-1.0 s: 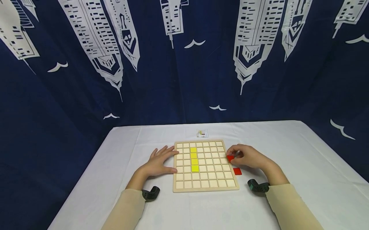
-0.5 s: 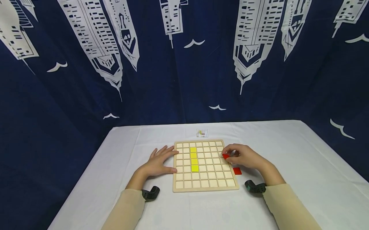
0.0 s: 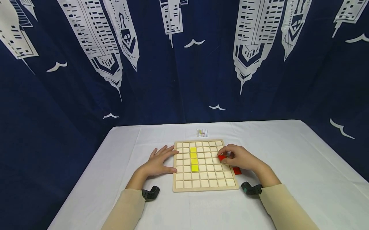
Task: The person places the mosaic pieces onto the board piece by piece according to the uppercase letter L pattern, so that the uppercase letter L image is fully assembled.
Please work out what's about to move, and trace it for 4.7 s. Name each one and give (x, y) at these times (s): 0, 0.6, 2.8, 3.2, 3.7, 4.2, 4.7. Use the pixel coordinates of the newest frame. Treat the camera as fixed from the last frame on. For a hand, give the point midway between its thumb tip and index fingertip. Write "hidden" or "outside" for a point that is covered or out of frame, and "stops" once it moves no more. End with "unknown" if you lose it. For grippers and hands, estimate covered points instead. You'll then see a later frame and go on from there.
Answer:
red square tile: (221, 158) (218, 160) (203, 168) stops
right hand: (224, 159) (222, 161) (207, 169) (208, 169) (213, 166) (227, 161) (237, 166)

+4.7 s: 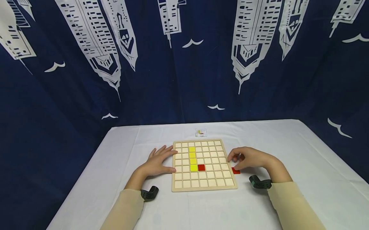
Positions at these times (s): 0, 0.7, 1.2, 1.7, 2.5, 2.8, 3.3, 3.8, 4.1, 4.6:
red square tile: (236, 171) (235, 170) (234, 167) (232, 163) (228, 158) (224, 157) (219, 160) (213, 164) (210, 167) (209, 167)
right hand: (236, 166) (239, 170) (239, 169) (237, 165) (232, 159) (228, 159) (223, 161) (216, 165) (215, 167) (213, 168)

